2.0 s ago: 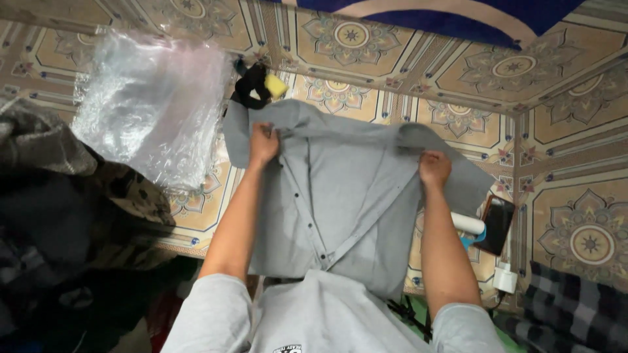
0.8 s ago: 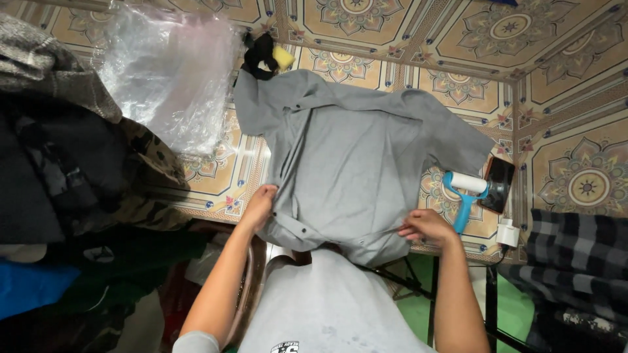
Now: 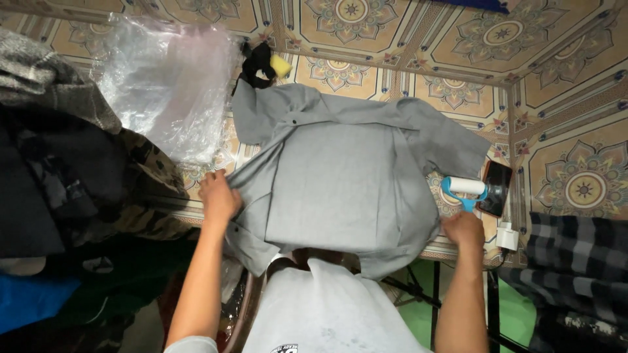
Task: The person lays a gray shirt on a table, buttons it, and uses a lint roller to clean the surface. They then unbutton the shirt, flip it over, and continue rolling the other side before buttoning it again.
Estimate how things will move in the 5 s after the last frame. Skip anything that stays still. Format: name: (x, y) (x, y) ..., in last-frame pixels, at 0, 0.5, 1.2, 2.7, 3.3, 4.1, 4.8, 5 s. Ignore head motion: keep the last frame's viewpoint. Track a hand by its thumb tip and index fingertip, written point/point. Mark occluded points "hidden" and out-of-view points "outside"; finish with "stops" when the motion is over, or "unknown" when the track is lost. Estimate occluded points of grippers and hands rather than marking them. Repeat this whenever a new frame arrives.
blue and white lint roller: (465, 193) (465, 193) (465, 193) (465, 193) (462, 195) (387, 115) (370, 135) (371, 107)
left hand: (234, 192)/(223, 174) (309, 150)/(308, 133) (312, 105)/(313, 85) (340, 167)/(336, 148) (334, 163)/(331, 142) (321, 160)/(320, 125) stops
right hand: (441, 219)/(451, 223) (377, 150)/(381, 138) (374, 116)/(387, 99) (411, 170)/(422, 157) (449, 221)/(458, 215) (387, 134)/(396, 127) (377, 137)/(385, 136) (370, 120)/(381, 117)

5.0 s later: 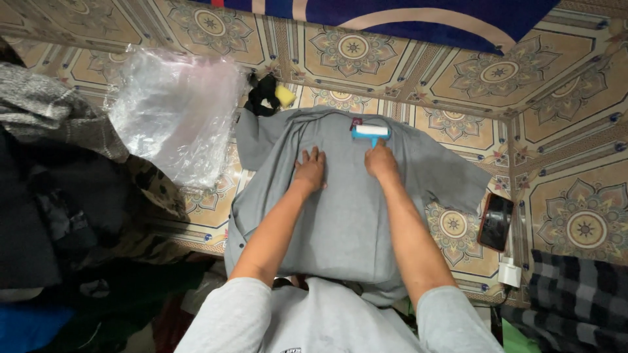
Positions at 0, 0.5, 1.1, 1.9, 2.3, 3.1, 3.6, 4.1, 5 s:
blue and white lint roller: (372, 136) (357, 131) (335, 153) (327, 135) (320, 127) (315, 137) (320, 149) (333, 152) (364, 160)
left hand: (323, 188)/(321, 153) (323, 187)/(309, 158) (301, 184)/(292, 151) (301, 184)/(291, 150) (300, 183)/(291, 150) (301, 185)/(287, 147) (293, 192)/(288, 153) (293, 201)/(295, 167) (315, 207)/(318, 175)
right hand: (371, 149)/(381, 146) (355, 145)/(364, 140) (339, 153)/(347, 151) (325, 144)/(335, 141) (319, 141)/(329, 136) (316, 148)/(326, 143) (318, 161)/(329, 159) (331, 163)/(342, 165) (361, 174)/(370, 174)

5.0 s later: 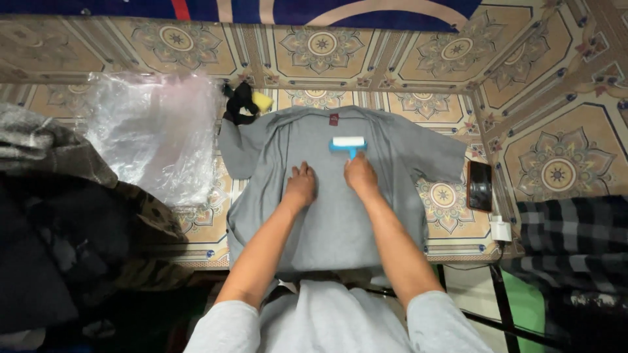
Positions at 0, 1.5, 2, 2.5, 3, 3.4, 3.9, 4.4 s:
blue and white lint roller: (349, 148) (379, 172) (382, 165) (373, 163) (355, 162) (343, 163) (325, 160) (304, 156)
left hand: (311, 201)/(308, 170) (334, 206)/(331, 172) (332, 206)/(330, 172) (335, 205)/(327, 172) (326, 211)/(312, 180) (315, 211)/(295, 180) (280, 210)/(274, 178) (282, 210)/(271, 183)
right hand: (350, 161)/(358, 160) (385, 179)/(392, 180) (385, 177)/(394, 177) (373, 177)/(381, 177) (355, 178)/(366, 177) (344, 176)/(354, 175) (327, 174)/(336, 173) (308, 170)/(316, 168)

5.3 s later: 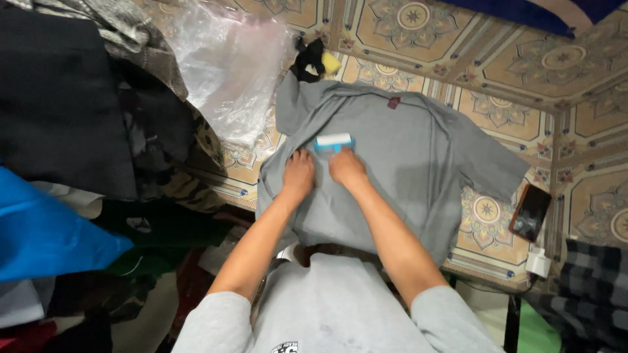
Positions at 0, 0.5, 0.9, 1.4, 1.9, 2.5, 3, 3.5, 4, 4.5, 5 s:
blue and white lint roller: (335, 145) (327, 150) (326, 176) (332, 183) (347, 181) (384, 164) (407, 176) (422, 182) (410, 159) (406, 151) (406, 151)
black strap bundle with yellow sponge: (313, 61) (313, 61) (313, 61) (313, 61) (313, 61) (313, 61) (313, 61) (313, 61) (313, 61) (311, 65) (316, 46)
left hand: (312, 173)/(307, 157) (306, 197)/(304, 154) (302, 197)/(302, 155) (302, 196)/(301, 155) (312, 180)/(318, 161) (328, 212)/(334, 172) (356, 211)/(364, 177) (372, 204)/(377, 179) (349, 92)/(351, 86) (327, 68)/(334, 57) (323, 43)/(332, 32)
right hand: (332, 157)/(342, 155) (326, 163)/(335, 159) (319, 192)/(334, 187) (336, 197)/(344, 196) (345, 192)/(353, 190) (383, 184)/(395, 182) (406, 192)/(415, 194) (418, 194)/(427, 199) (383, 170)/(393, 186) (370, 131)/(372, 145) (337, 115)/(338, 112)

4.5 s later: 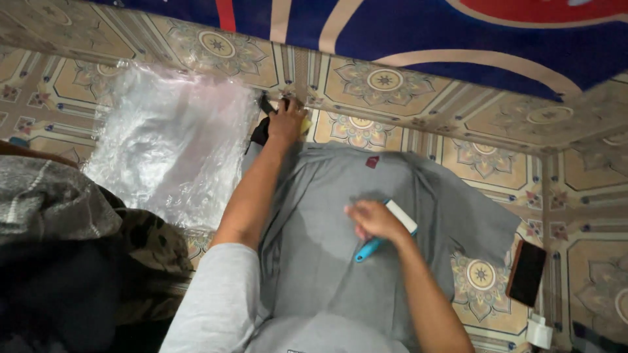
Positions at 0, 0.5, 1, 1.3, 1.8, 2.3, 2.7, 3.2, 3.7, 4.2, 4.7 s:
blue and white lint roller: (392, 225) (392, 225) (392, 225) (392, 225) (392, 225) (391, 221) (392, 223) (411, 258) (407, 256) (391, 272) (376, 298)
black strap bundle with yellow sponge: (280, 125) (281, 112) (204, 55) (203, 86) (205, 92) stops
left hand: (297, 127)/(304, 112) (289, 108)/(298, 95) (194, 48)/(183, 20) (215, 89)/(204, 74) (258, 110)/(247, 87) (338, 243)/(341, 212) (343, 269)/(343, 229) (343, 269)/(342, 232) (342, 307)/(341, 257) stops
right hand: (349, 210)/(353, 222) (312, 176)/(314, 170) (318, 174)/(317, 170) (317, 176)/(316, 169) (320, 187)/(322, 174) (372, 232)/(389, 241) (391, 245)/(400, 240) (410, 274)/(414, 281) (404, 274)/(410, 276) (393, 287)/(397, 295) (374, 316)/(383, 319)

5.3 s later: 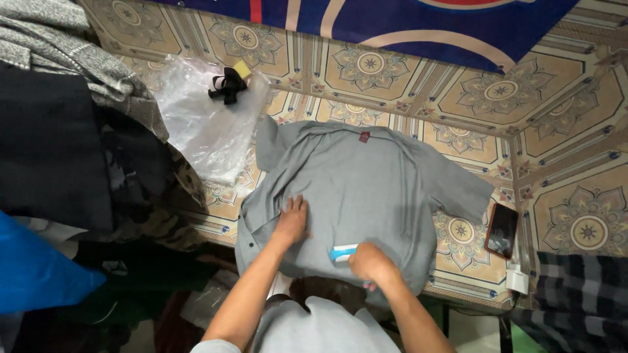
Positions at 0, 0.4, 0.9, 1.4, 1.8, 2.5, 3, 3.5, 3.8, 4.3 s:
blue and white lint roller: (346, 254) (346, 190) (332, 186) (321, 217) (318, 191) (308, 244) (345, 251) (295, 248) (360, 255) (316, 250)
left hand: (310, 238)/(306, 202) (306, 239)/(303, 204) (294, 229)/(304, 205) (292, 231)/(297, 202) (283, 228)/(291, 198) (276, 220)/(291, 198) (278, 220)/(291, 199) (281, 224)/(291, 198) (284, 224)/(291, 199) (282, 218)/(296, 194)
right hand: (351, 256)/(361, 266) (345, 200)/(349, 206) (329, 196)/(334, 203) (320, 225)/(329, 239) (317, 203)/(325, 207) (314, 252)/(322, 251) (358, 256)/(360, 250) (312, 258)/(312, 254) (373, 261)/(375, 257) (330, 257)/(329, 251)

